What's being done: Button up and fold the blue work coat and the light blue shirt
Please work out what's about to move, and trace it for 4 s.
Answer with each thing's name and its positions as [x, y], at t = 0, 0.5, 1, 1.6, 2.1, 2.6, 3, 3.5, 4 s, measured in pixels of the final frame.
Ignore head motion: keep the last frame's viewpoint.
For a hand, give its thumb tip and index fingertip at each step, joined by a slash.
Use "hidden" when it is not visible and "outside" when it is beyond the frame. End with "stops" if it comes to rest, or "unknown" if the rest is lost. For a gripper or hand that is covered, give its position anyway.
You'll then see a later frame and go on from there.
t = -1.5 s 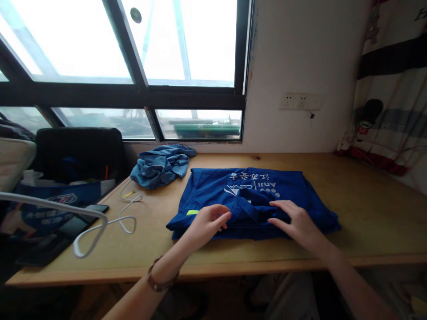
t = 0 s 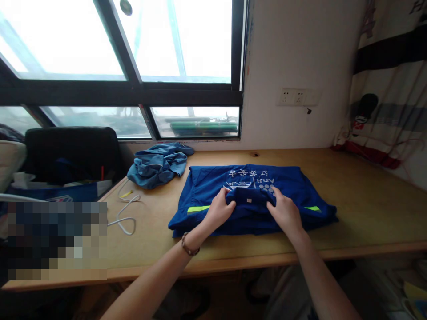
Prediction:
dark blue work coat: [252, 198] [254, 198] [253, 198] [253, 199] [251, 201] [264, 196] [275, 207] [276, 209] [284, 216]
left hand: [232, 202]/[232, 195] [232, 200]/[237, 195] [242, 207]/[231, 213] [235, 212]/[239, 198] [194, 220]/[201, 205] [199, 191]/[201, 183] [208, 175]/[206, 165] [235, 190]/[230, 177] [255, 227]/[262, 213]
right hand: [271, 200]/[272, 187] [283, 199]/[277, 196] [266, 199]/[263, 196] [268, 213]/[263, 198] [308, 209]/[303, 197] [311, 226]/[309, 215] [290, 256]/[293, 253] [283, 223]/[280, 205] [279, 233]/[283, 216]

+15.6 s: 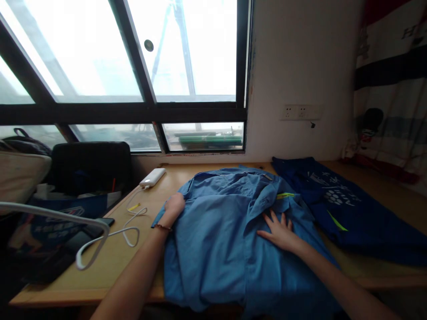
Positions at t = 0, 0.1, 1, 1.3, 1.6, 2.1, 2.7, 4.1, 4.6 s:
light blue shirt: [237, 236] [243, 234] [272, 226] [270, 237] [267, 241] [251, 241] [248, 240] [249, 232] [250, 234]
left hand: [185, 199]/[184, 202] [183, 201]/[182, 202] [273, 257]/[274, 231] [237, 220]/[232, 213] [201, 239]/[198, 246] [204, 246]/[205, 240] [235, 193]/[232, 187] [226, 192]/[225, 192] [215, 181]/[215, 185]
right hand: [258, 232]/[262, 213] [258, 215]/[260, 200] [260, 191]/[259, 185] [263, 191]/[260, 186] [263, 192]/[260, 187] [253, 205]/[253, 198] [260, 211]/[256, 200] [278, 169]/[285, 159] [253, 184]/[258, 180]

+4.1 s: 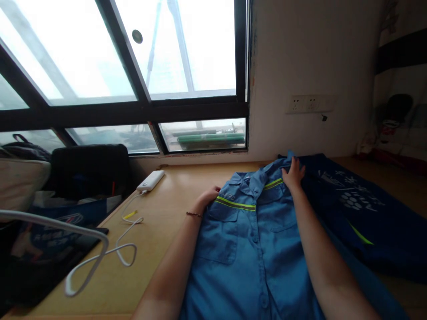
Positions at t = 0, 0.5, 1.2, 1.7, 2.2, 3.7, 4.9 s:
light blue shirt: [254, 244] [255, 244] [247, 242] [245, 244] [245, 241] [245, 244] [246, 245]
left hand: [227, 198]/[227, 197] [215, 186]/[215, 189] [236, 198]/[232, 189] [231, 199]/[234, 191] [233, 197]/[234, 194] [232, 193]/[231, 192] [234, 193]/[234, 194]
right hand: [285, 169]/[293, 159] [257, 186]/[262, 182] [247, 192]/[251, 194] [232, 200]/[232, 197] [247, 191]/[241, 190] [239, 191]/[237, 195] [234, 195]/[235, 194]

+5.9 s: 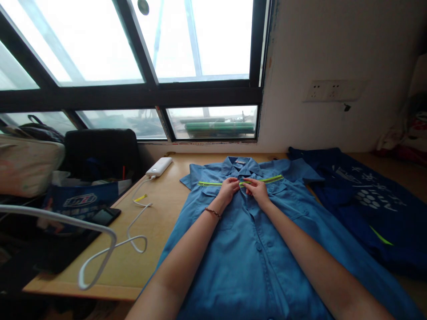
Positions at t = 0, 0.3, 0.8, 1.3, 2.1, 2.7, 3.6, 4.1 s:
left hand: [241, 182]/[236, 180] [241, 182]/[236, 179] [242, 184]/[236, 179] [244, 181]/[243, 175] [243, 189]/[245, 176] [245, 206]/[244, 204] [250, 196]/[245, 193] [251, 193]/[246, 195]
right hand: [244, 183]/[242, 179] [244, 184]/[243, 180] [243, 186]/[242, 180] [246, 197]/[248, 197] [254, 204]/[252, 207] [257, 199]/[252, 195] [254, 195]/[249, 193] [250, 198]/[247, 200]

